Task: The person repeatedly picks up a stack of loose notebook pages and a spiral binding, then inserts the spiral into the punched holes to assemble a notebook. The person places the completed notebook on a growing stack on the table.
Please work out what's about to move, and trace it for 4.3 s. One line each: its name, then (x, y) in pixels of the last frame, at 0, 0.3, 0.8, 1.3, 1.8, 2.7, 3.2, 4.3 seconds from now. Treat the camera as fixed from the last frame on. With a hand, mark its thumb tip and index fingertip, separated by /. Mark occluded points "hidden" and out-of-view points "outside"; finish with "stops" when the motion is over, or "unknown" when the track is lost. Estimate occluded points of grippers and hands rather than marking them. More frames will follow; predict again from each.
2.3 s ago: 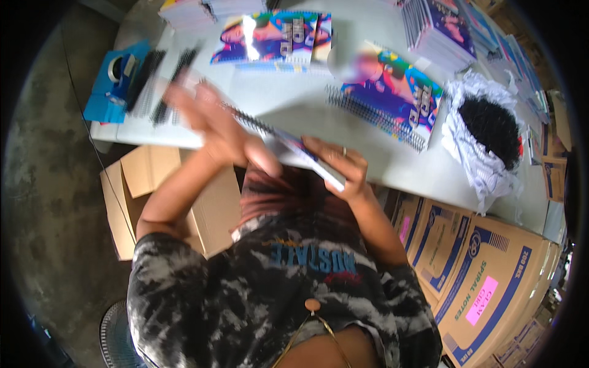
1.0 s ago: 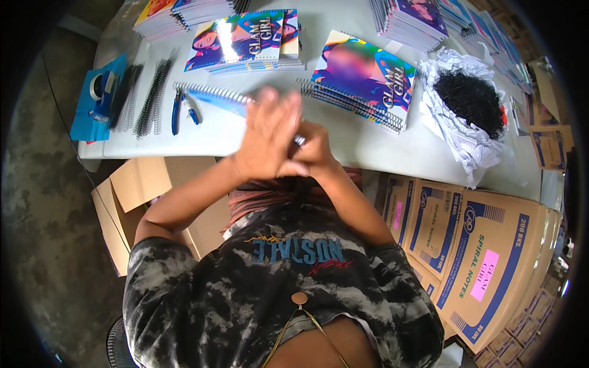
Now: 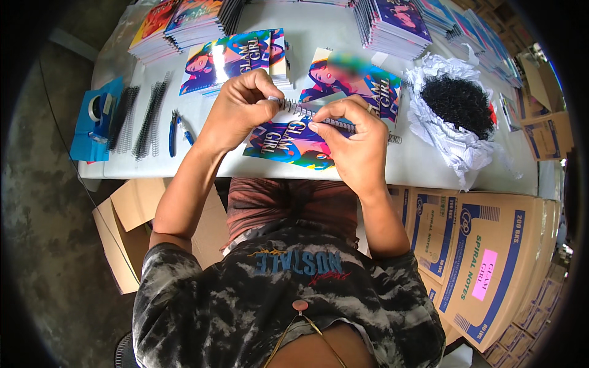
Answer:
Glam Girl notebook: (299, 140) (344, 85) (355, 89) (360, 90) (356, 86) stops
Glam Girl notebook: (225, 62) (225, 62) (225, 62) (225, 62) (227, 71) (256, 124) (271, 113) (268, 122)
black spiral coil: (327, 120) (373, 39) (359, 57) (368, 60) (366, 56) hidden hidden hidden
black spiral coil: hidden hidden hidden hidden hidden (150, 119) (174, 99) (203, 95)
left hand: (278, 105)/(277, 99) (296, 44)/(290, 33) (306, 76)/(303, 83) (299, 77)/(305, 91) (234, 98)/(239, 78) (153, 103)/(146, 105) (179, 87)/(187, 89) (218, 101)/(220, 78)
right hand: (318, 124)/(323, 117) (441, 108)/(462, 99) (413, 113)/(402, 106) (400, 111)/(403, 108) (359, 118)/(400, 101) (299, 124)/(296, 115) (313, 119)/(313, 104) (308, 127)/(304, 112)

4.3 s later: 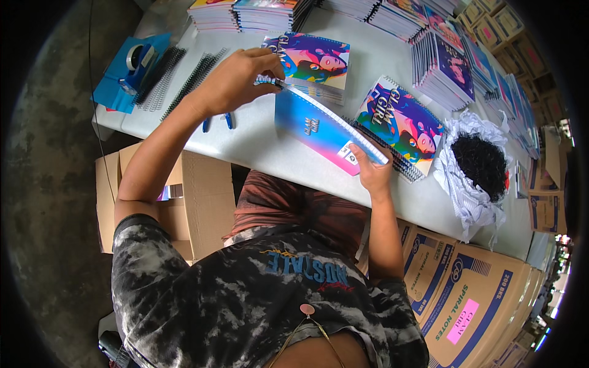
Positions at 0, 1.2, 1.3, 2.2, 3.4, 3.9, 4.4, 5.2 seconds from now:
Glam Girl notebook: (324, 131) (299, 162) (304, 165) (278, 129) (312, 157) (400, 94) (402, 124) (402, 121)
Glam Girl notebook: (308, 60) (308, 60) (308, 60) (308, 60) (308, 60) (308, 60) (308, 60) (290, 72)
black spiral coil: (262, 81) (247, 123) (253, 110) (273, 114) (352, 141) (402, 141) (390, 145) (389, 144)
left hand: (276, 93)/(284, 71) (282, 203)/(276, 145) (290, 177)/(270, 109) (308, 209)/(307, 142) (307, 123)/(313, 111) (353, 71)/(313, 35) (371, 102)/(361, 94) (250, 93)/(260, 91)
right hand: (352, 146)/(352, 131) (314, 182)/(314, 163) (318, 175)/(321, 156) (308, 168)/(309, 142) (319, 135)/(330, 126) (448, 141)/(467, 141) (419, 163)/(431, 161) (352, 136)/(342, 116)

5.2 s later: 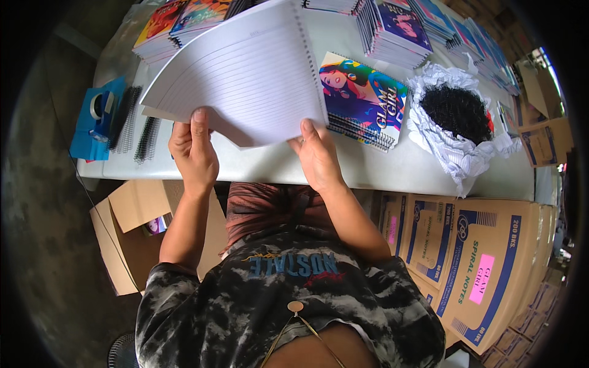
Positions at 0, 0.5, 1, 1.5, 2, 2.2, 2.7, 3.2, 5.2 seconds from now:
Glam Girl notebook: (241, 78) (254, 61) (250, 38) (277, 132) (289, 130) (290, 130) (294, 125) (294, 123) (269, 155)
black spiral coil: hidden hidden hidden hidden hidden (154, 117) (148, 103) (201, 107) (212, 120)
left hand: (195, 112)/(205, 107) (260, 87)/(262, 69) (228, 51)/(228, 50) (237, 137)/(238, 121) (218, 120)/(216, 108) (163, 105)/(152, 104) (155, 88)/(152, 91) (213, 96)/(216, 109) (259, 185)/(230, 135)
right hand: (305, 123)/(296, 106) (284, 155)/(284, 134) (288, 144)/(285, 126) (299, 140)/(304, 130) (314, 139)/(311, 121) (315, 134)/(312, 115) (318, 132)/(317, 114) (315, 129)/(315, 110) (298, 164)/(297, 145)

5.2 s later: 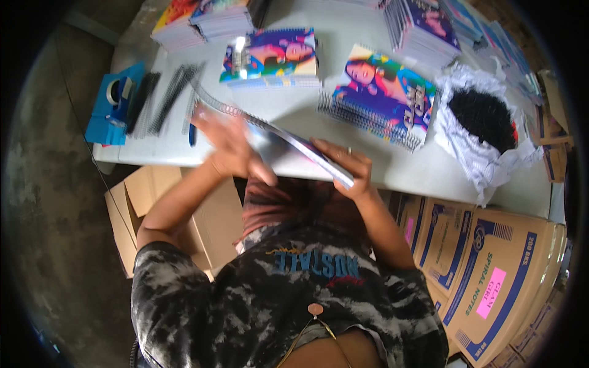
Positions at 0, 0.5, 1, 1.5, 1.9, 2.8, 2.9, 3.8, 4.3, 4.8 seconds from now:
Glam Girl notebook: (290, 147) (295, 148) (288, 143) (288, 159) (281, 153) (349, 143) (378, 86) (395, 89) (386, 81) (386, 81)
Glam Girl notebook: (270, 55) (270, 55) (270, 55) (270, 55) (270, 55) (270, 55) (270, 55) (270, 55) (270, 54) (312, 103)
black spiral coil: (230, 110) (251, 112) (246, 106) (272, 111) (308, 120) (376, 115) (402, 49) (398, 59) (395, 52) hidden
left hand: (278, 179)/(249, 126) (295, 201)/(279, 136) (296, 190)/(284, 117) (310, 184)/(286, 108) (252, 154)/(260, 118) (316, 112)/(314, 100) (326, 34)/(320, 29) (329, 74)/(330, 93) (290, 76)/(284, 53) (230, 112)/(215, 84)
right hand: (320, 160)/(319, 140) (309, 159)/(309, 138) (304, 154)/(298, 133) (285, 160)/(278, 134) (272, 184)/(263, 119) (371, 122)/(390, 107) (477, 133)/(485, 117) (430, 120)/(428, 115) (435, 120)/(452, 122) (364, 120)/(363, 104)

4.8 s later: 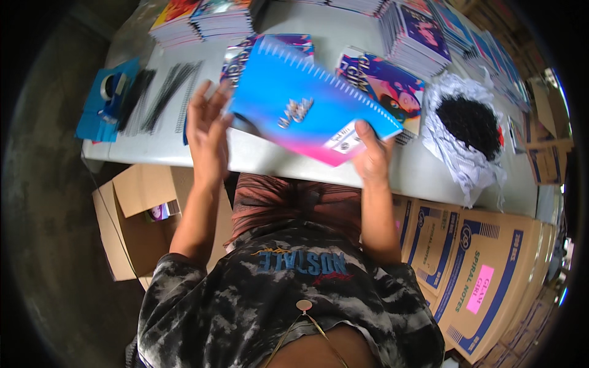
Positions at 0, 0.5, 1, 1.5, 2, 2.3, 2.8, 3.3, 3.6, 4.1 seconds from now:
Glam Girl notebook: (308, 106) (311, 130) (314, 135) (315, 136) (318, 141) (295, 151) (283, 158) (277, 157) (275, 160) (284, 158)
black spiral coil: (187, 97) (196, 92) (244, 135) (222, 110) (229, 101) (214, 102) (222, 121) (221, 112) (221, 119) (228, 119)
left hand: (227, 111)/(213, 83) (198, 69)/(211, 62) (270, 126)/(261, 100) (246, 93)/(248, 97) (279, 111)/(263, 54) (270, 149)/(224, 94) (275, 197)/(262, 158) (278, 200)/(262, 149) (278, 189)/(244, 136) (273, 116)/(248, 118)
right hand: (357, 123)/(356, 108) (348, 139)/(351, 123) (346, 143)/(347, 125) (348, 147)/(347, 132) (346, 154)/(340, 137) (327, 164)/(321, 148) (310, 169)/(307, 152) (306, 160)/(301, 144) (302, 161)/(294, 147) (300, 157)/(296, 140)

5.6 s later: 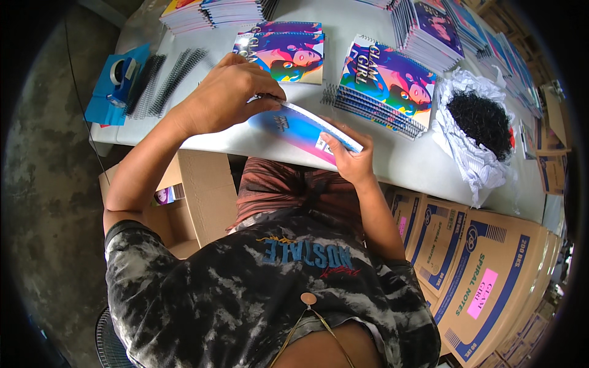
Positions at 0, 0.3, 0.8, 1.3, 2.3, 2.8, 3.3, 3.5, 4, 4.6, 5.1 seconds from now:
Glam Girl notebook: (302, 131) (303, 128) (299, 119) (293, 125) (294, 127) (283, 115) (284, 127) (287, 128) (288, 98) (308, 141) (411, 52)
black spiral coil: (248, 92) (246, 88) (239, 70) (247, 91) (251, 91) (261, 98) (249, 97) (267, 102) (294, 90) (329, 110) (391, 87)
left hand: (272, 108)/(273, 97) (280, 104)/(277, 92) (292, 146)/(275, 82) (293, 125)/(233, 61) (317, 102)/(304, 46) (327, 18)/outside (305, 169)/(292, 101) (310, 168)/(301, 106) (325, 191)/(307, 125) (302, 105)/(306, 99) (358, 41)/(339, 27)
right hand: (324, 134)/(321, 118) (322, 132)/(319, 115) (319, 133)/(317, 113) (318, 140)/(309, 118) (307, 139)/(300, 116) (301, 135)/(298, 111) (304, 139)/(298, 118) (298, 141)/(293, 115) (304, 137)/(312, 100) (315, 118)/(324, 109) (438, 100)/(459, 102)

